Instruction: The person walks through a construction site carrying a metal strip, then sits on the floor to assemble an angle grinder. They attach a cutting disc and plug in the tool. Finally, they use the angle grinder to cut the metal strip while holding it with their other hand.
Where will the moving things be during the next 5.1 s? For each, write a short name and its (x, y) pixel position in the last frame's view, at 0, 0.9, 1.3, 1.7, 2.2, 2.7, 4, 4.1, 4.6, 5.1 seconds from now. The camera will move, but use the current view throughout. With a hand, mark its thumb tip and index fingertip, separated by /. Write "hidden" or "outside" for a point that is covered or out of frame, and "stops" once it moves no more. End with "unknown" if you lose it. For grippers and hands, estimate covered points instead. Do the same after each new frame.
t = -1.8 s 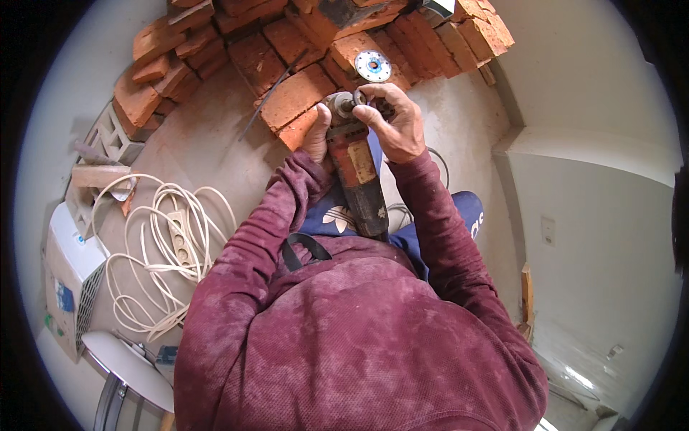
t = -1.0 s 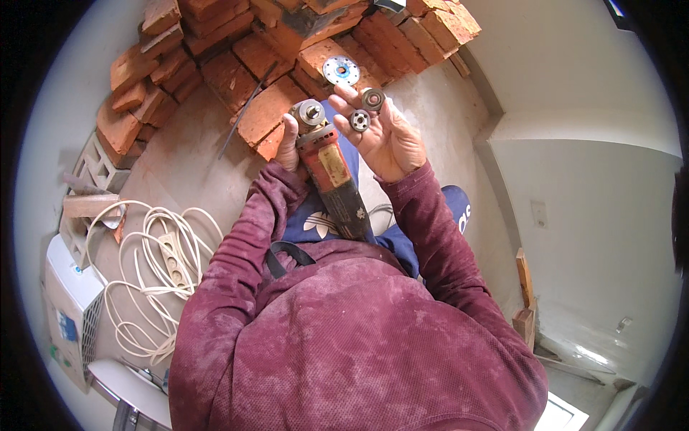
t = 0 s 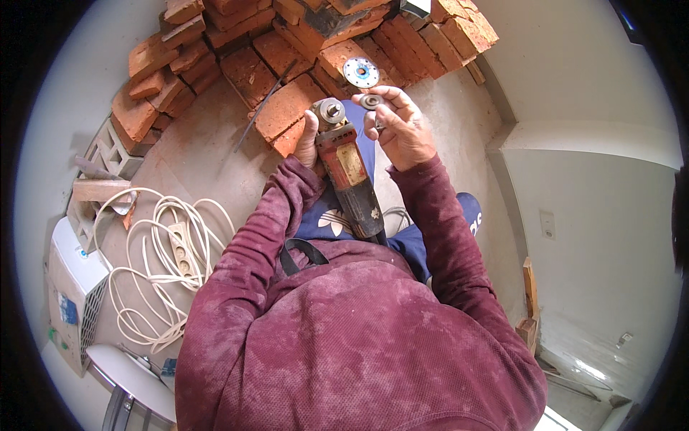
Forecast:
red and black angle grinder: (351, 170) (351, 170) (351, 171) (349, 171) (347, 169) (346, 171) (366, 172) (386, 176) (384, 201) (389, 199)
silver cutting disc with blue center: (361, 72) (361, 72) (361, 72) (361, 72) (361, 72) (361, 72) (440, 108) (472, 125) (446, 161) (407, 146)
round metal backing flange: (371, 101) (339, 107) (333, 110) (330, 109) (331, 110) (328, 114) (351, 112) (376, 115) hidden hidden
metal lock nut with holes: (379, 125) hidden hidden hidden hidden hidden (447, 164) (462, 169) hidden hidden
left hand: (302, 113)/(337, 114) (306, 110)/(339, 107) (302, 110)/(340, 107) (302, 112)/(339, 107) (304, 115)/(332, 112) (301, 114)/(332, 113) (326, 104)/(364, 117) (351, 101)/(388, 115) (362, 131)/(395, 139) (376, 145)/(397, 141)
right hand: (380, 106)/(374, 90) (337, 122)/(343, 95) (340, 120)/(342, 99) (334, 115)/(339, 97) (336, 122)/(335, 96) (329, 121)/(335, 102) (451, 110)/(442, 117) (477, 126)/(467, 131) (451, 162)/(437, 162) (406, 177)/(406, 157)

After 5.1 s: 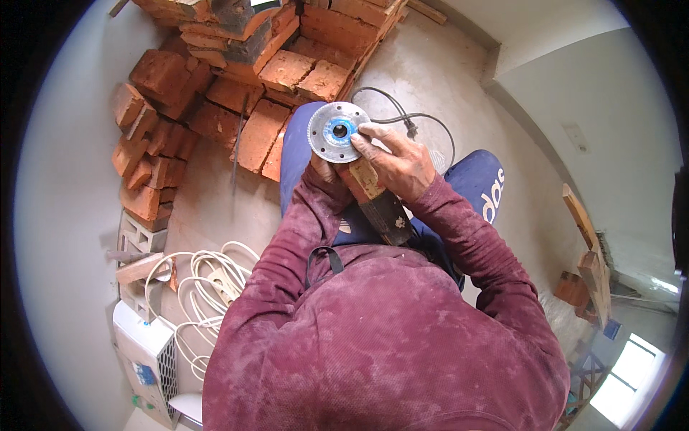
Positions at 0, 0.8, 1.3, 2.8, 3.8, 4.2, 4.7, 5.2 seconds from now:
silver cutting disc with blue center: (339, 131) (337, 128) (336, 129) (335, 129) (409, 95) (352, 120) (336, 126) (336, 128)
left hand: (327, 140)/(352, 124) (293, 130)/(349, 113) (298, 128)/(352, 118) (311, 126)/(348, 117) (299, 126)/(352, 130) (304, 123)/(354, 118) (306, 122)/(349, 113) (309, 125)/(349, 117)
right hand: (372, 156)/(354, 139) (359, 138)/(362, 114) (358, 132)/(362, 111) (354, 127)/(357, 109) (417, 106)/(409, 92) (374, 121)/(374, 101) (356, 125)/(360, 106) (356, 125)/(358, 108)

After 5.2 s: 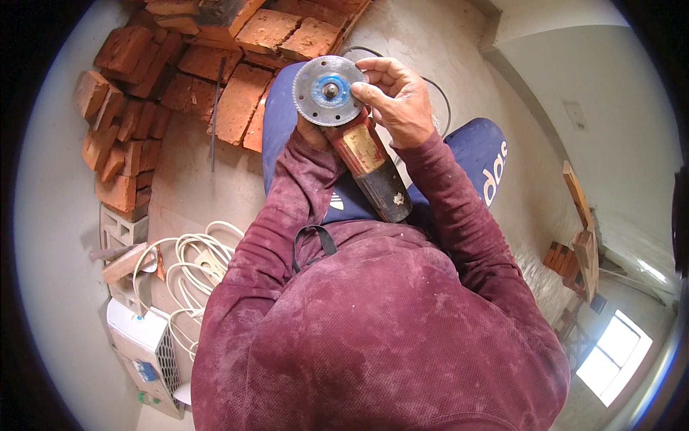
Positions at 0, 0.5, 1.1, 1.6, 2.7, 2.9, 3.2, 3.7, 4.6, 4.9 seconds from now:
right hand: (356, 88)/(357, 68) (355, 88)/(357, 69) (356, 87)/(357, 70) (357, 87)/(357, 69) (357, 84)/(357, 69) (356, 84)/(356, 68) (356, 84)/(357, 69) (355, 83)/(356, 69) (361, 78)/(359, 68) (421, 83)/(398, 83)

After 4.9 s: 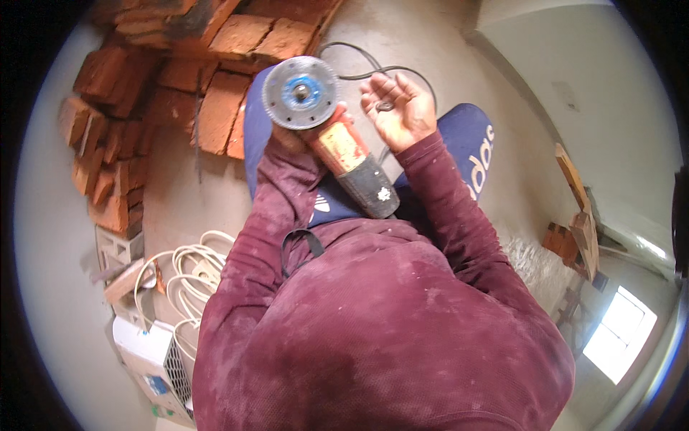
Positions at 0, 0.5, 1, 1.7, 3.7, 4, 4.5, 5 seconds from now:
metal lock nut with holes: (385, 106) (398, 112) (400, 118) (379, 99) (347, 101) (336, 99) (307, 93) (308, 90)
left hand: (269, 101)/(324, 88) (267, 102)/(321, 85) (271, 104)/(329, 91) (272, 97)/(313, 81) (272, 95)/(324, 81) (271, 92)/(329, 78) (287, 94)/(325, 70) (281, 90)/(320, 66)
right hand: (399, 75)/(375, 77) (406, 113)/(385, 84) (398, 120)/(390, 103) (397, 91)/(377, 90) (370, 105)/(352, 81) (348, 111)/(337, 75) (316, 106)/(302, 80) (315, 103)/(303, 78)

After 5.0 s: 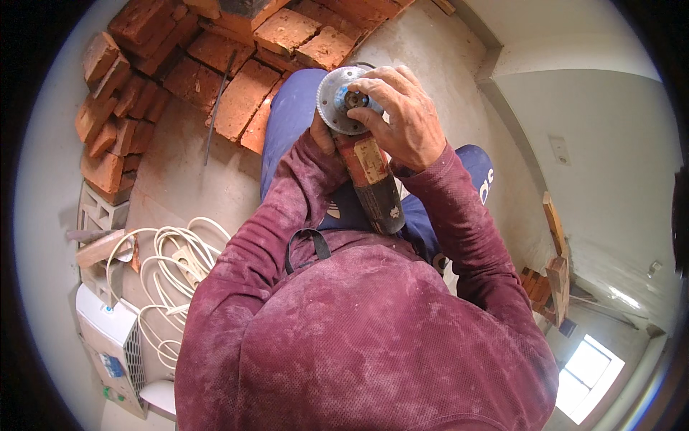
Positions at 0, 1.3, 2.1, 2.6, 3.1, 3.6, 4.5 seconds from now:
metal lock nut with holes: (356, 99) (378, 79) (353, 99) stops
right hand: (359, 113)/(356, 87) (373, 97)/(378, 72) (360, 112)/(368, 92) (359, 114)/(359, 87) (360, 112)/(362, 87) (359, 112)/(357, 87) (353, 112)/(366, 87)

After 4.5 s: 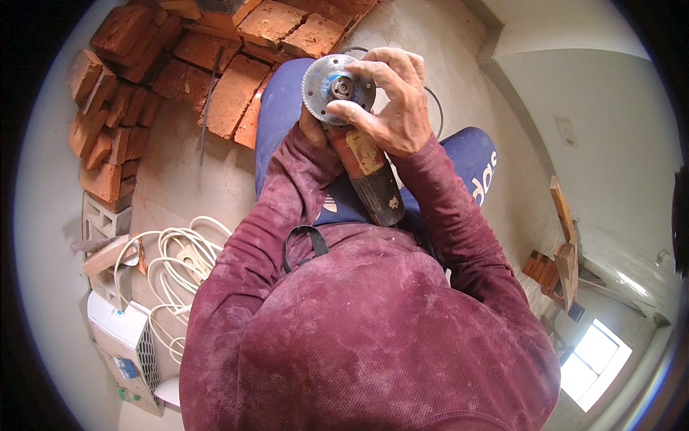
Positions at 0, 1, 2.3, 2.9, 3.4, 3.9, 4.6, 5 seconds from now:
silver cutting disc with blue center: (338, 89) (341, 88) (344, 88) (344, 87) (347, 88) (348, 87) (353, 86) (357, 90)
metal lock nut with holes: (341, 86) (344, 86) (343, 88) (348, 87) (346, 88) (352, 87) (352, 86) (361, 89)
left hand: (304, 83)/(352, 69) (304, 82)/(351, 70) (310, 79)/(352, 69) (309, 81)/(355, 73) (308, 81)/(355, 71) (311, 80)/(357, 71) (323, 92)/(354, 78) (325, 93)/(364, 83)
right hand: (342, 103)/(353, 75) (353, 98)/(361, 74) (377, 110)/(362, 85) (378, 106)/(368, 83) (376, 107)/(357, 77) (381, 105)/(363, 78) (381, 105)/(354, 74) (395, 108)/(369, 75)

